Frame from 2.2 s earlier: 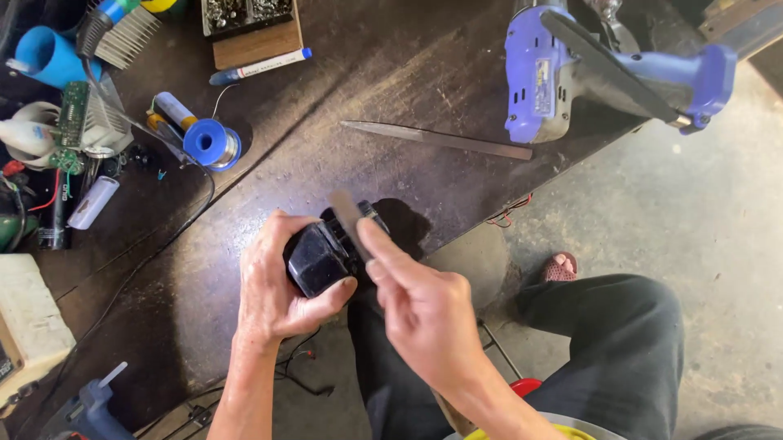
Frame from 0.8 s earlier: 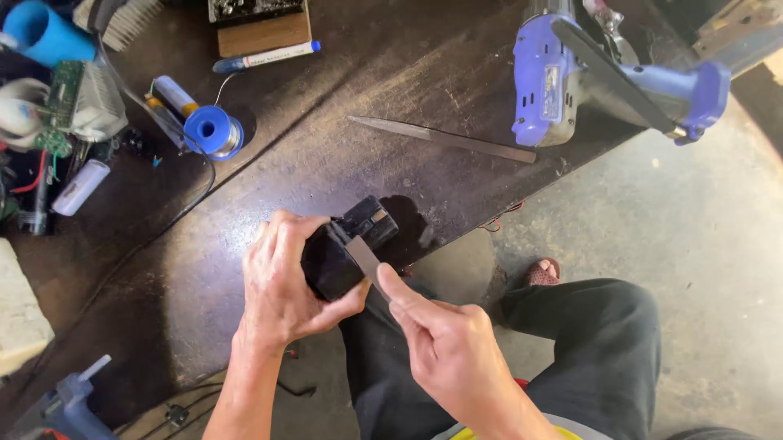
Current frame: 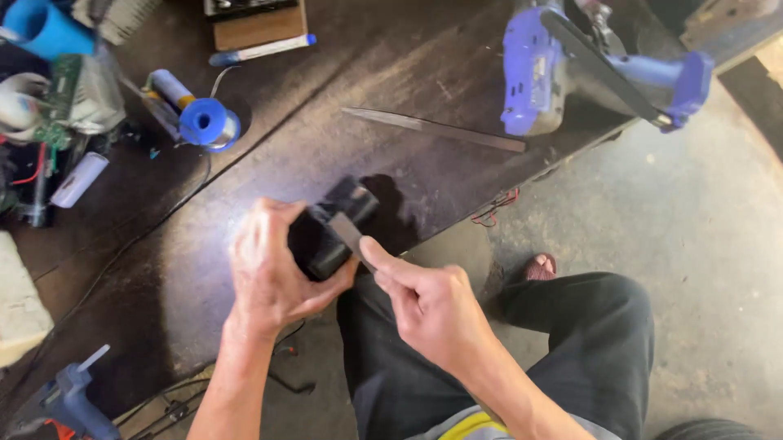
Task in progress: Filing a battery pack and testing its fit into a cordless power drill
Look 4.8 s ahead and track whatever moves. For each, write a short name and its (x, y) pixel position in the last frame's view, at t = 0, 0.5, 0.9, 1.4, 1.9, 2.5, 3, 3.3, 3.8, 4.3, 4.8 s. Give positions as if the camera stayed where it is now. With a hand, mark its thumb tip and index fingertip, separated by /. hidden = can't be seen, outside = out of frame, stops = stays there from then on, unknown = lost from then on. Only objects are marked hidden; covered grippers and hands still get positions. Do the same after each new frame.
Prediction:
black battery pack: (328, 235) (321, 238) (331, 233) (334, 234) (310, 266) (297, 302) (406, 354) (459, 391) (479, 396) (485, 355) (498, 351)
flat file with wooden handle: (355, 242) (323, 215) (328, 204) (439, 304) (472, 208) (391, 171) stops
left hand: (352, 258)/(305, 211) (351, 263)/(307, 221) (353, 261)/(311, 215) (353, 269)/(313, 213) (327, 310)/(302, 242) (309, 340)/(283, 278) (432, 387)/(386, 323) (475, 420)/(449, 347) (495, 431)/(452, 367) (462, 414)/(458, 361) (453, 279)/(405, 213)
right hand: (386, 285)/(368, 249) (355, 253)/(336, 214) (369, 260)/(342, 215) (390, 205)/(383, 150) (385, 196)/(354, 170) (358, 239)/(335, 222) (419, 365)/(402, 321) (483, 387)/(461, 370) (499, 332)/(485, 357) (500, 322)/(477, 320) (521, 312)/(491, 319)

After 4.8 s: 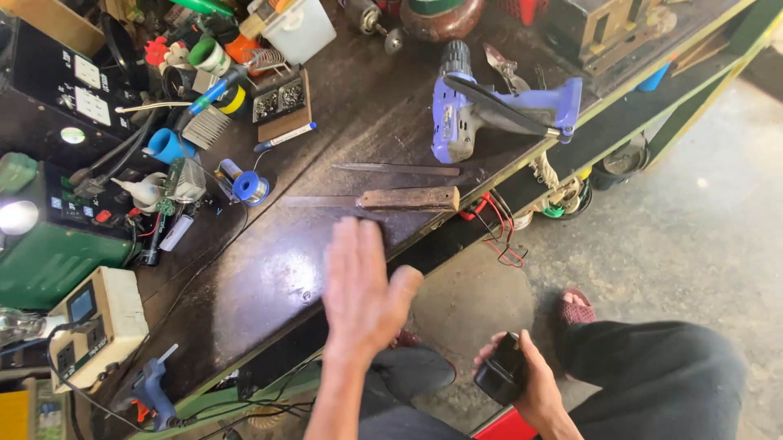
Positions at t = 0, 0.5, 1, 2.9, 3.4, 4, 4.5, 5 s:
black battery pack: (503, 370) (512, 369) (515, 393) hidden hidden (438, 408) outside outside
blue cordless drill: (487, 110) (487, 110) (487, 110) (487, 110) (488, 103) (612, 341) (557, 354) (552, 357)
left hand: (405, 274)/(368, 225) (365, 250)/(330, 219) (521, 420)/(486, 367) unknown
right hand: (523, 331)/(495, 339) (554, 334)/(507, 337) (561, 346)/(511, 355) (481, 250)/(475, 244) (505, 127)/(493, 80) (581, 355)/(565, 326) (549, 347)/(534, 325) (549, 355)/(533, 334)

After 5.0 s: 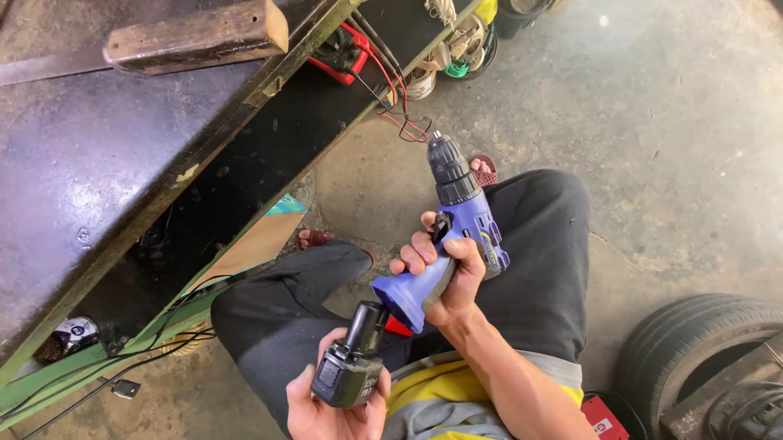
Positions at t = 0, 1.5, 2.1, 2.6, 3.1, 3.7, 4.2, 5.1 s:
black battery pack: (350, 363) (350, 361) (342, 360) (357, 359) (359, 364) (372, 359) (345, 360) (339, 356)
blue cordless drill: (450, 244) (432, 258) (426, 258) (434, 257) (433, 259) (439, 253) (391, 248) (385, 247)
left hand: (311, 367)/(338, 334) (304, 331)/(369, 348) (266, 322)/(358, 318) (278, 331)/(362, 317) (277, 350)/(359, 326) (414, 359)/(358, 312) (380, 353)/(337, 321) (357, 346)/(311, 316)
right hand: (447, 244)/(428, 223) (421, 273)/(402, 247) (413, 270)/(378, 226) (430, 265)/(398, 241) (431, 271)/(398, 260) (438, 270)/(403, 252) (373, 262)/(384, 262) (365, 275)/(356, 254)

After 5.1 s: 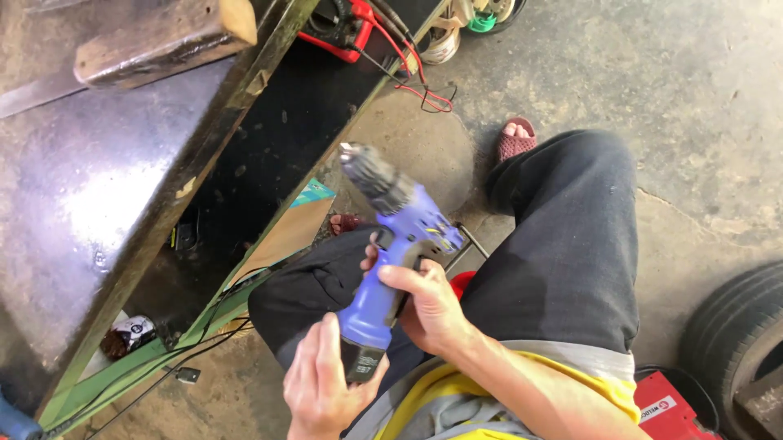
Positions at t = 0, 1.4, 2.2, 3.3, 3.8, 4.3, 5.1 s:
black battery pack: (360, 358) (395, 346) (403, 299) (420, 308) (403, 310) (393, 372) (343, 411)
blue cordless drill: (401, 238) (438, 238) (442, 222) (446, 225) (651, 189) (530, 219) (481, 202)
left hand: (379, 347)/(328, 320) (429, 345)/(382, 323) (437, 308)/(393, 276) (451, 314)/(409, 284) (422, 314)/(387, 297) (398, 352)/(355, 357) (387, 411)/(336, 370)
right hand: (381, 271)/(372, 247) (421, 263)/(400, 217) (404, 260)/(410, 217) (417, 261)/(416, 259) (635, 205)/(621, 197) (515, 257)/(496, 195) (470, 225)/(449, 192)

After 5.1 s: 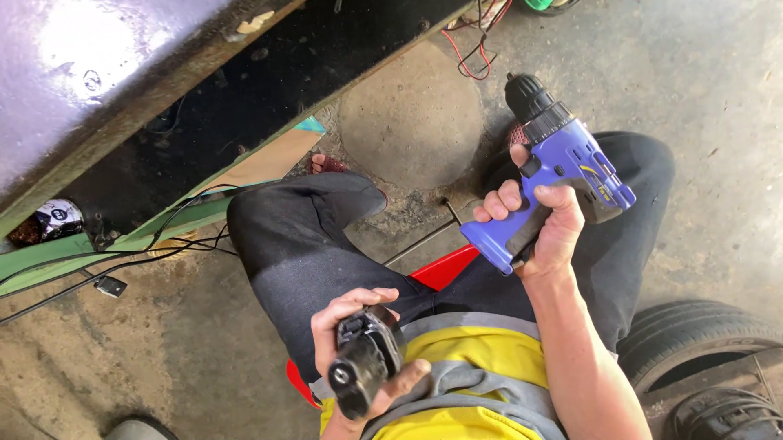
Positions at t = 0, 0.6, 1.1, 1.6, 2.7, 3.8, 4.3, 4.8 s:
black battery pack: (366, 358) (378, 366) (359, 351) (354, 353) (359, 324) (365, 328) (368, 323) (381, 317)
blue cordless drill: (557, 174) (553, 170) (552, 170) (554, 167) (546, 167) stops
left hand: (421, 367)/(361, 312) (437, 374)/(366, 330) (404, 389)/(370, 307) (411, 369)/(363, 306) (386, 369)/(393, 301) (375, 371)/(340, 287) (381, 364)/(343, 286) (397, 363)/(349, 282)
right hand: (538, 194)/(518, 154) (539, 187)/(513, 150) (536, 186)/(511, 150) (538, 186)/(511, 148) (532, 185)/(503, 152) stops

